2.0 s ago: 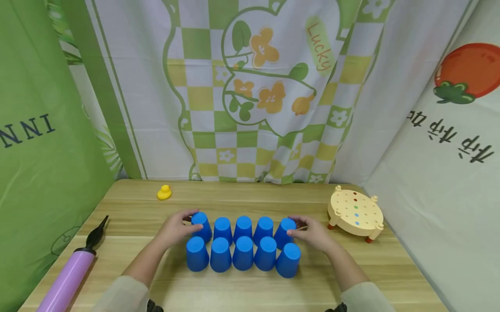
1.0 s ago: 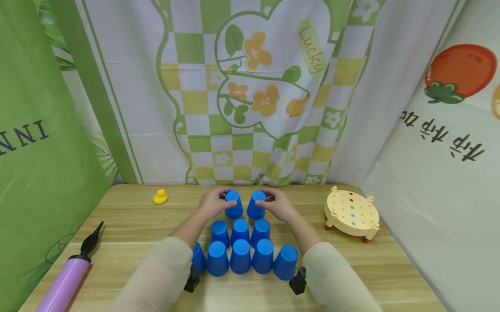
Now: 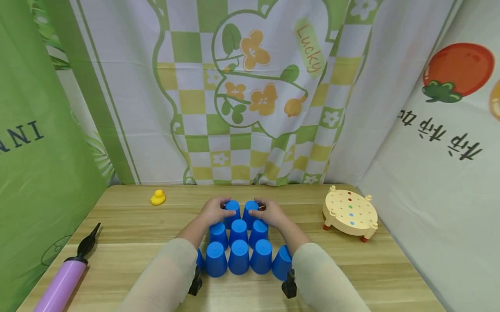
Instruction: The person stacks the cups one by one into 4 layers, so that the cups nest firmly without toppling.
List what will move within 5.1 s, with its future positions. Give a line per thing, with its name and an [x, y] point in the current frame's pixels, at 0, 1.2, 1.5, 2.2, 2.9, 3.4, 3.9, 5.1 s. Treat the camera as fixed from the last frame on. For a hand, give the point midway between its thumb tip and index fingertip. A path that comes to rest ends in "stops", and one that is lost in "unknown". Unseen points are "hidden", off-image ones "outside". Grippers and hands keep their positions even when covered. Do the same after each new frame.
blue plastic cup: [218, 233] [218, 233] [218, 232] [210, 215] stops
blue plastic cup: [259, 231] [259, 231] [259, 231] [259, 231] [259, 231] [259, 232] [259, 231] [270, 215]
left hand: [237, 203] [223, 223] [223, 225] [214, 204] [217, 203] [217, 204] [206, 210] [197, 246]
right hand: [256, 204] [262, 222] [262, 223] [262, 223] [262, 223] [261, 223] [262, 223] [274, 202]

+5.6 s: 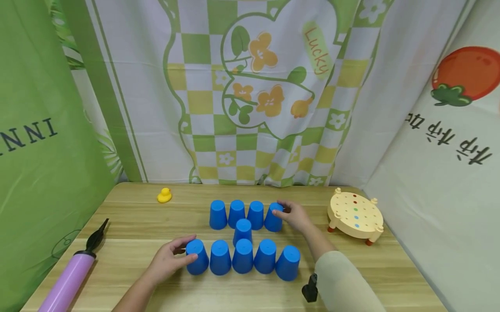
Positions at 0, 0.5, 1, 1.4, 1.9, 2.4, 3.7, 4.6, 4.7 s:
blue plastic cup: [197, 257] [196, 256] [197, 257] [197, 257] [197, 257] [199, 228] [230, 195] stops
blue plastic cup: [287, 263] [287, 263] [287, 263] [287, 263] [288, 263] [289, 237] [268, 197] stops
left hand: [202, 243] [202, 243] [202, 243] [202, 243] [201, 242] [203, 216] [235, 183] stops
right hand: [278, 205] [281, 204] [292, 225] [295, 245] [293, 251] [294, 225] [272, 186] stops

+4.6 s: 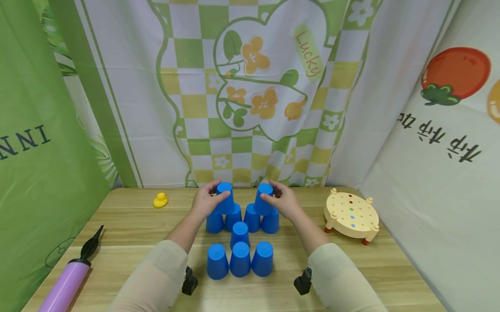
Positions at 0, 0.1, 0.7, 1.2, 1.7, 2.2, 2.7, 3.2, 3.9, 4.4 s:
blue plastic cup: [263, 259] [263, 259] [263, 259] [263, 259] [263, 259] [262, 259] [265, 244] [261, 212] [247, 189] [245, 195]
left hand: [229, 185] [229, 186] [215, 200] [214, 226] [224, 242] [225, 246] stops
right hand: [269, 187] [270, 187] [279, 197] [276, 217] [265, 241] [262, 248] [266, 232] [263, 201] [248, 179] [244, 184]

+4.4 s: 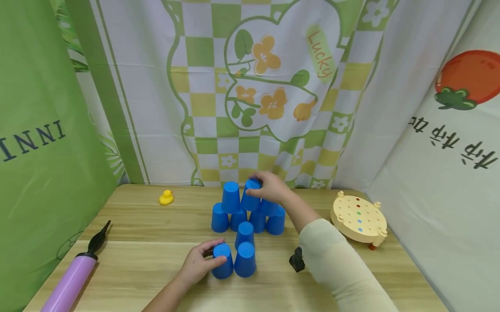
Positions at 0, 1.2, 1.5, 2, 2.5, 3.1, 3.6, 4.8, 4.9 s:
blue plastic cup: hidden [222, 262] [222, 261] [222, 261] [222, 261] [222, 261] [222, 243] [240, 175] [241, 175]
blue plastic cup: [245, 259] [245, 259] [245, 259] [245, 259] [245, 259] [245, 259] [251, 247] [264, 176] [265, 176]
right hand: [251, 185] [253, 184] [259, 195] [256, 232] [247, 246] [246, 247] [255, 234] [268, 163] [268, 163]

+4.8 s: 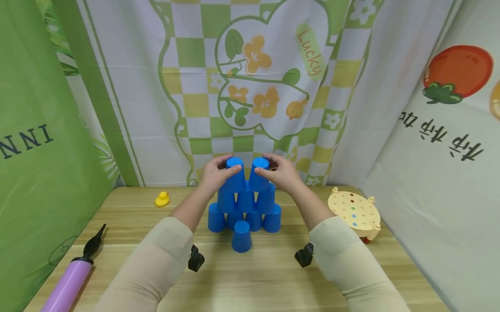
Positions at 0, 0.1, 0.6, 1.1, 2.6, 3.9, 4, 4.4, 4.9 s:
blue plastic cup: [241, 237] [241, 237] [241, 237] [241, 237] [241, 237] [243, 237] [245, 235] [251, 218] [252, 190]
left hand: [241, 160] [242, 159] [242, 160] [234, 163] [218, 204] stops
right hand: [262, 161] [262, 161] [262, 162] [267, 162] [251, 215] [247, 224] [249, 222] [256, 206] [259, 176]

